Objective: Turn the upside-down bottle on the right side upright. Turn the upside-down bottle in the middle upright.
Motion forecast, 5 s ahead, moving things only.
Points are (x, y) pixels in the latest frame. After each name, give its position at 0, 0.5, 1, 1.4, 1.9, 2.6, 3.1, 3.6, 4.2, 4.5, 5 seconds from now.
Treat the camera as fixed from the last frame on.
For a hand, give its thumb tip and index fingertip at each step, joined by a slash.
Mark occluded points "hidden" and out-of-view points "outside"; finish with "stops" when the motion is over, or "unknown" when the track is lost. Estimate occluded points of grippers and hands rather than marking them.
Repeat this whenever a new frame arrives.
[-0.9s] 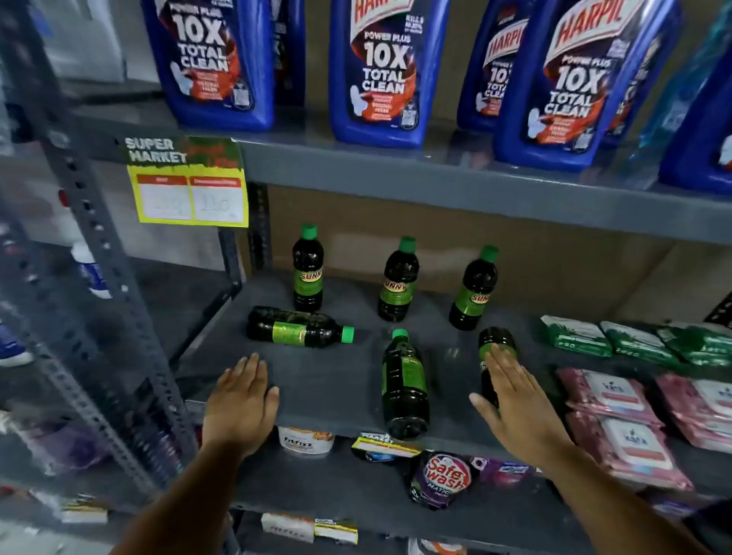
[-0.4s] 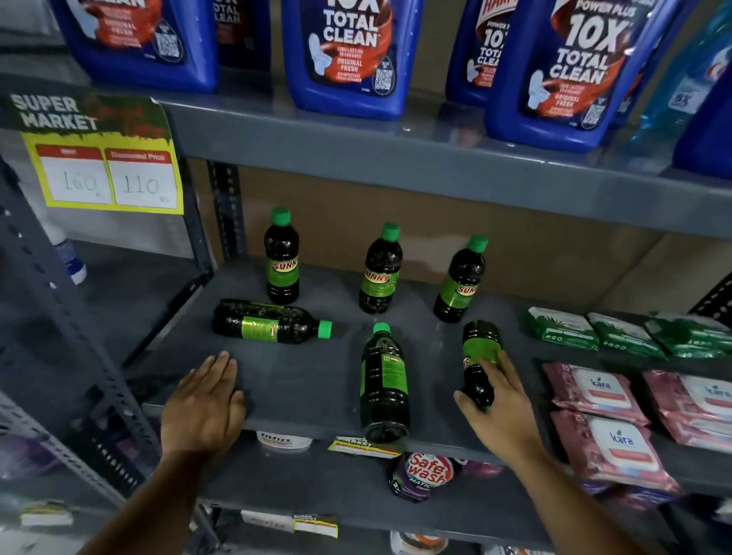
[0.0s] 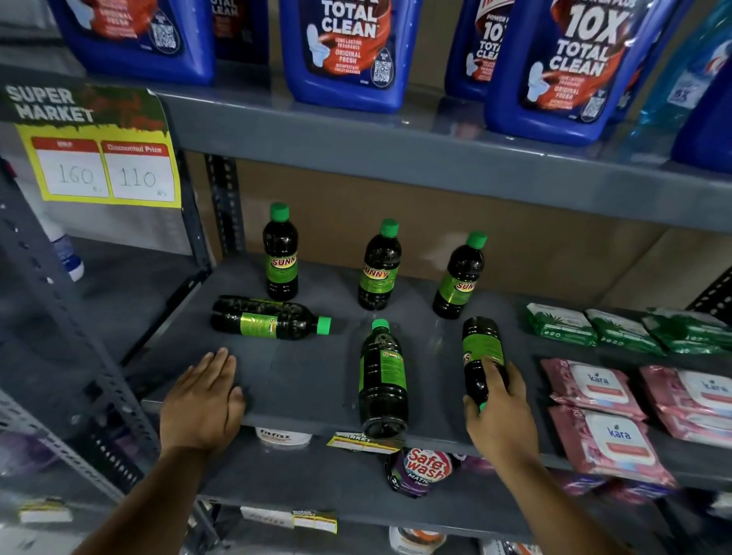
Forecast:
dark bottle with green cap: (484, 359) (490, 338) (485, 317) (483, 324) (490, 327) (477, 331) stops
dark bottle with green cap: (382, 380) (382, 380) (382, 380) (382, 380) (382, 380) (382, 380) (380, 377) (381, 326) (380, 321) (379, 318) (376, 317)
left hand: (233, 389)/(223, 372) (235, 388)/(224, 370) (234, 391)/(224, 372) (234, 391)/(224, 373) (235, 388)/(224, 370) (239, 388)/(226, 367) (222, 372)/(198, 344) (223, 373)/(199, 345) (223, 374)/(200, 341) (222, 373)/(200, 345) (222, 373)/(200, 349)
right hand: (466, 402)/(485, 364) (485, 354)/(489, 345) (474, 293)/(508, 275) (470, 311)/(500, 284) (458, 353)/(499, 323) (430, 358)/(464, 334) (359, 365)/(384, 373) (358, 347)/(390, 313) (353, 354)/(395, 323) (351, 354)/(390, 327) (353, 355)/(385, 324)

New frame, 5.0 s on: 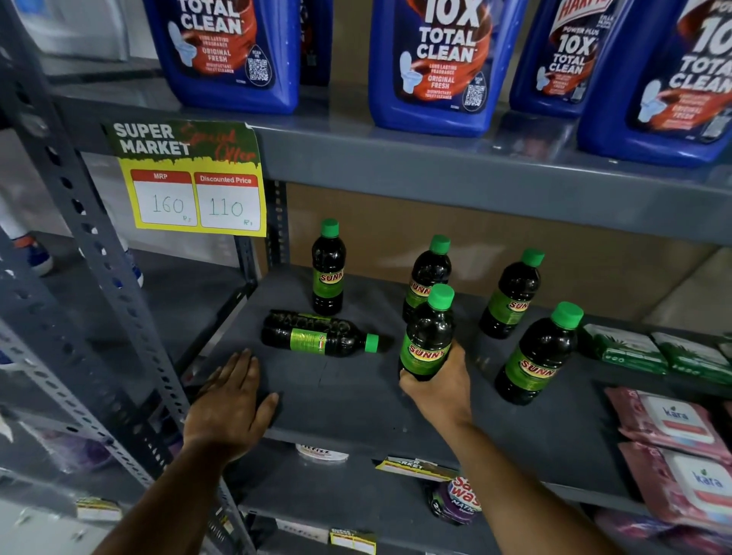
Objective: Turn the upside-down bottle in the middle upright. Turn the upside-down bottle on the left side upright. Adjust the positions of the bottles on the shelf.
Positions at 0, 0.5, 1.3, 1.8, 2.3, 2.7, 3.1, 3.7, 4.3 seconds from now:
dark bottle with green cap: (316, 334) (316, 334) (311, 326) (317, 323) (320, 324) (321, 324) (319, 329) (303, 368) (297, 369)
right hand: (403, 376)/(435, 344) (348, 391)/(369, 355) (337, 322)/(340, 296) (331, 330)/(341, 269) (310, 373)/(326, 334) (309, 372)/(325, 338) (307, 376)/(320, 347) (290, 416)/(313, 380) (400, 379)/(430, 353)

